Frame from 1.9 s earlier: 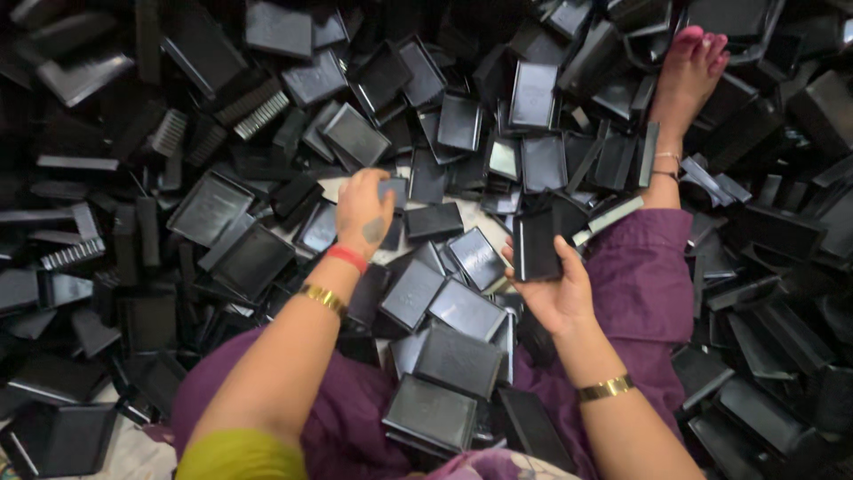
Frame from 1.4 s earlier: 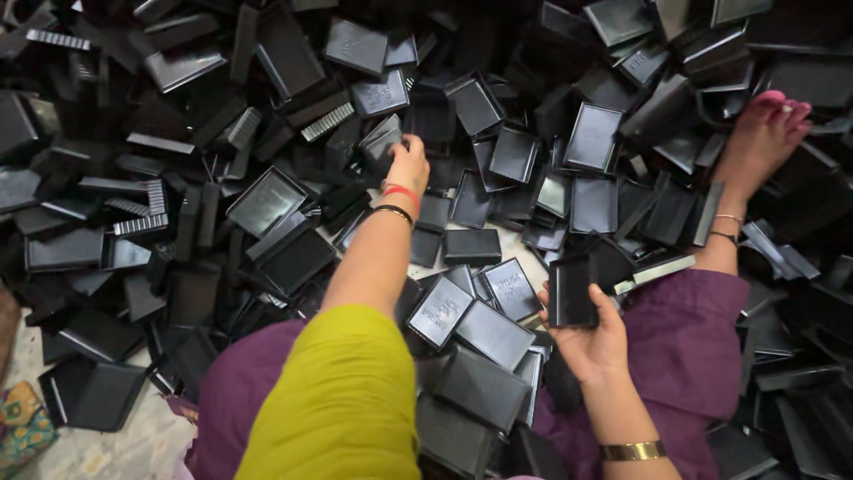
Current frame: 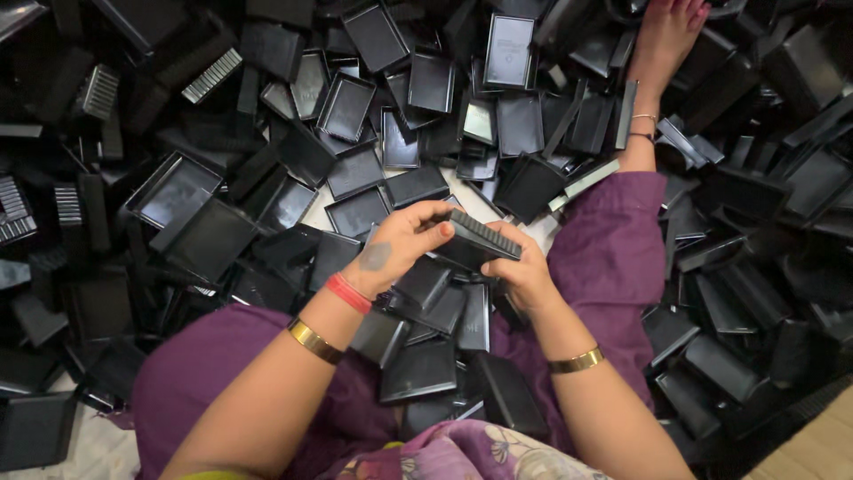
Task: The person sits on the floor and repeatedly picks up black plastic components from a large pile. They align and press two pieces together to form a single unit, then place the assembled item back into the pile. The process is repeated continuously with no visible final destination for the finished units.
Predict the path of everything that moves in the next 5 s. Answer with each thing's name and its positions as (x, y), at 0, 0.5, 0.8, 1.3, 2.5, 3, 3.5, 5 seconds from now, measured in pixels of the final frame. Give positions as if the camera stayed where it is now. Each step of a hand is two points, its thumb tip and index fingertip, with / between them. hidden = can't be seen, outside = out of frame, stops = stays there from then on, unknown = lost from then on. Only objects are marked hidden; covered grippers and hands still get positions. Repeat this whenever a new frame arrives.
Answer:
black ribbed plastic cover: (477, 240) (489, 228) (429, 255) stops
black plastic tray: (464, 249) (483, 233) (429, 258) stops
black ribbed plastic cover: hidden hidden hidden hidden (498, 258) (500, 233) (514, 212) hidden
black plastic tray: hidden hidden hidden hidden (299, 152) (358, 168) (355, 157) hidden
left hand: (449, 224)/(458, 213) (455, 232)/(453, 214) (377, 179)/(374, 161) (358, 188)/(349, 162) (344, 178)/(326, 156) (337, 172)/(319, 167) (376, 175)/(350, 148) (437, 194)/(431, 183)
right hand: (484, 270)/(476, 236) (535, 219)/(496, 211) (550, 203)/(506, 204) (506, 219)/(487, 217) (511, 232)/(504, 218) (483, 247)/(518, 215) (504, 224)/(522, 198) (477, 242)/(509, 192)

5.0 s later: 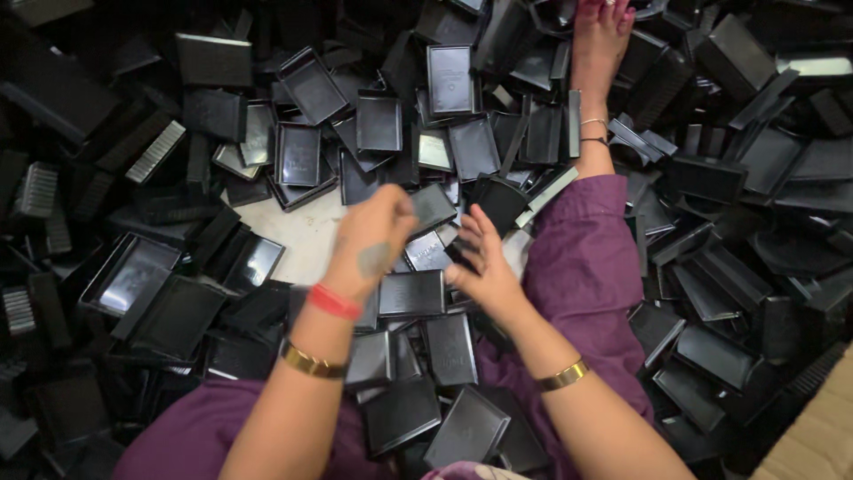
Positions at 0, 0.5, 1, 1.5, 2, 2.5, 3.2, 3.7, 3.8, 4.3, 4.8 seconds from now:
black ribbed plastic cover: hidden (545, 233) (537, 222) (460, 217) (424, 304) hidden hidden hidden hidden hidden hidden
black plastic tray: (497, 203) (495, 199) (494, 210) (439, 211) (425, 307) hidden hidden hidden hidden hidden hidden
black plastic tray: (378, 123) (378, 123) (378, 123) (378, 123) (378, 123) (378, 123) (359, 134) hidden hidden hidden hidden
black ribbed plastic cover: hidden hidden hidden hidden hidden hidden hidden (524, 220) (517, 216) (472, 218) (432, 248)
black plastic tray: (475, 147) (475, 147) (475, 147) (475, 147) (475, 147) (475, 147) (475, 147) (475, 147) (479, 171) (462, 219) (421, 255)
left hand: (405, 225)/(398, 215) (494, 215)/(470, 176) (490, 238)/(506, 189) (460, 218)/(425, 185) (438, 254)/(428, 265) (459, 190)/(459, 185) (396, 172)/(394, 156) (454, 186)/(442, 174) (470, 194)/(455, 174) (445, 234)/(434, 202) (434, 275)/(395, 226)
right hand: (451, 267)/(476, 211) (544, 222)/(551, 214) (528, 217)/(546, 208) (473, 219)/(464, 199) (490, 225)/(446, 241) (514, 213)/(486, 217) (475, 234)/(472, 222) (511, 218)/(510, 207) (508, 217)/(507, 208) (468, 232)/(449, 216) (442, 276)/(435, 233)

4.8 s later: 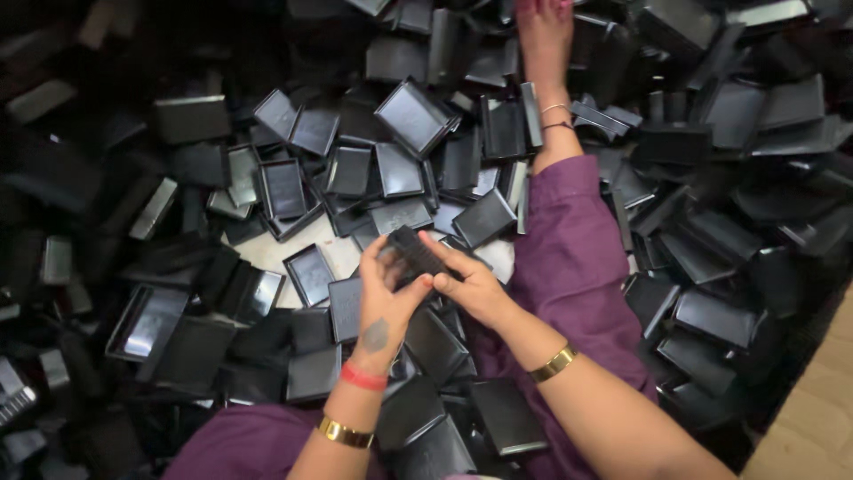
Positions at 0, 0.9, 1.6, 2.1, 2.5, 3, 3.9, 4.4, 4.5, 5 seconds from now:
black ribbed plastic cover: (420, 255) (436, 235) (439, 250) (440, 281) (420, 300) (447, 438) hidden hidden hidden hidden
black plastic tray: (404, 264) (408, 259) (405, 253) (425, 287) (412, 312) (448, 442) hidden hidden hidden hidden
black ribbed plastic cover: hidden hidden hidden hidden hidden hidden (477, 224) (453, 229) (460, 224) (434, 239)
black plastic tray: hidden hidden hidden hidden hidden hidden hidden (418, 149) (414, 192) (417, 239)
left hand: (428, 280)/(385, 240) (453, 270)/(421, 249) (438, 261)/(400, 234) (425, 259)/(426, 254) (363, 244)/(398, 274) (420, 281)/(429, 273) (391, 173)/(389, 173) (424, 175)/(406, 125) (439, 202)/(411, 182) (432, 233)/(404, 221)
right hand: (434, 280)/(423, 240) (452, 263)/(446, 229) (450, 277)/(445, 233) (462, 286)/(445, 262) (432, 328)/(422, 291) (501, 216)/(478, 221) (482, 227)/(457, 238) (469, 230)/(455, 225) (472, 227)/(461, 214) (454, 233)/(436, 222)

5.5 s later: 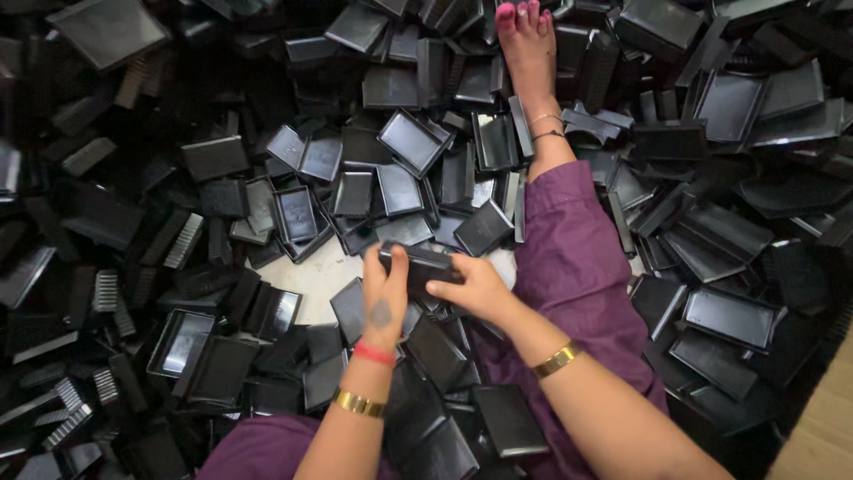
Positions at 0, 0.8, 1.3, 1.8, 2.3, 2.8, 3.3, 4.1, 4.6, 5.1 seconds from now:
black ribbed plastic cover: hidden (465, 238) (466, 236) (436, 276) (468, 288) (501, 442) hidden hidden hidden hidden
black plastic tray: hidden (409, 189) (357, 194) (388, 284) (462, 294) (501, 446) hidden hidden hidden hidden
black ribbed plastic cover: hidden hidden hidden hidden hidden hidden (441, 270) (466, 237) (465, 215) (415, 270)
black plastic tray: hidden hidden hidden hidden hidden hidden hidden (442, 198) (428, 194) (393, 284)
left hand: (400, 243)/(388, 237) (415, 209)/(388, 184) (371, 207)/(340, 191) (417, 312)/(385, 226) (464, 308)/(452, 289) (411, 282)/(417, 271) (429, 270)/(429, 280) (434, 234)/(441, 231) (434, 208)/(415, 180) (413, 301)/(376, 263)
right hand: (431, 284)/(428, 266) (460, 243)/(466, 226) (468, 233)/(457, 225) (440, 307)/(425, 267) (498, 246)/(477, 255) (496, 219)/(476, 241) (430, 301)/(444, 237) (439, 264)/(472, 210) (469, 234)/(473, 213) (438, 280)/(423, 259)

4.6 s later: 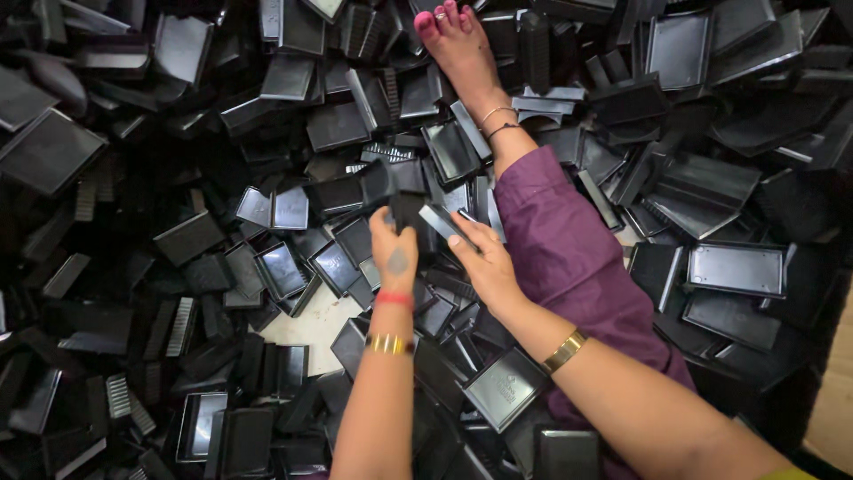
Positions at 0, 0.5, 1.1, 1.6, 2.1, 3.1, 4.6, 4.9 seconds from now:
black ribbed plastic cover: (444, 224) (406, 294) (490, 296) hidden hidden hidden hidden hidden
black plastic tray: (404, 212) (385, 315) (493, 302) hidden hidden hidden hidden hidden
black plastic tray: hidden hidden hidden hidden hidden (375, 270) (418, 282) (408, 283)
left hand: (414, 223)/(389, 200) (410, 326)/(367, 296) (508, 347)/(469, 310) (417, 283)/(409, 267) (410, 228)/(385, 182) (358, 271)/(350, 252) (425, 286)/(392, 250) (424, 293)/(384, 247)
right hand: (452, 242)/(452, 219) (430, 298)/(411, 281) (501, 229)/(491, 262) (457, 261)/(452, 271) (449, 266)/(445, 259) (448, 268)/(462, 259) (460, 245)/(444, 239) (442, 276)/(426, 256)

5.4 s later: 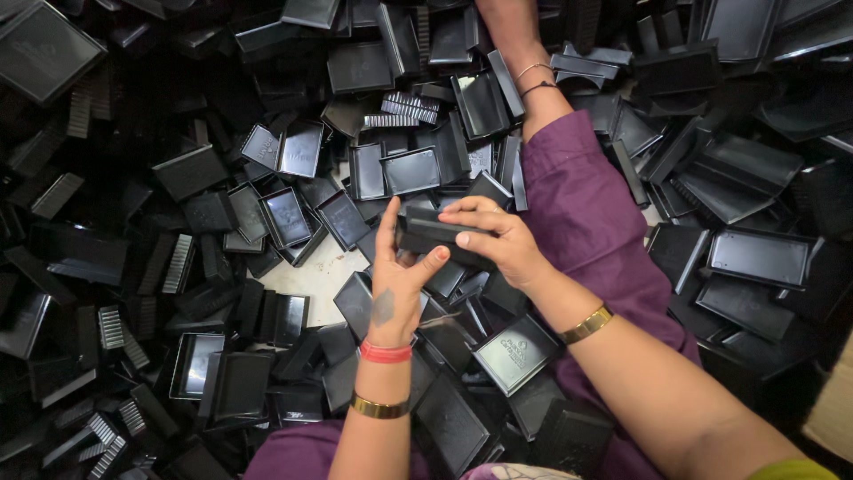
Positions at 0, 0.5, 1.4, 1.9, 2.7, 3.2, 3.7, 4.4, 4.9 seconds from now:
black ribbed plastic cover: (446, 237) (448, 244) (485, 265) (500, 290) (468, 233) (456, 243) (471, 288) hidden hidden
black plastic tray: (424, 241) (439, 248) (483, 270) (497, 293) (458, 257) (455, 255) (469, 294) hidden hidden
black plastic case half: hidden hidden hidden hidden hidden hidden hidden (444, 112) (414, 213)
left hand: (445, 253)/(398, 200) (459, 253)/(410, 204) (491, 291)/(466, 265) (502, 287)/(486, 278) (437, 247)/(425, 223) (441, 248)/(411, 221) (452, 255)/(444, 262) (473, 118)/(445, 88) (409, 198)/(390, 177)
right hand: (464, 241)/(448, 221) (464, 245)/(447, 229) (501, 199)/(487, 224) (491, 225)/(483, 252) (477, 229)/(463, 211) (468, 248)/(451, 224) (522, 217)/(467, 241) (492, 211)/(479, 221) (477, 205)/(471, 206)

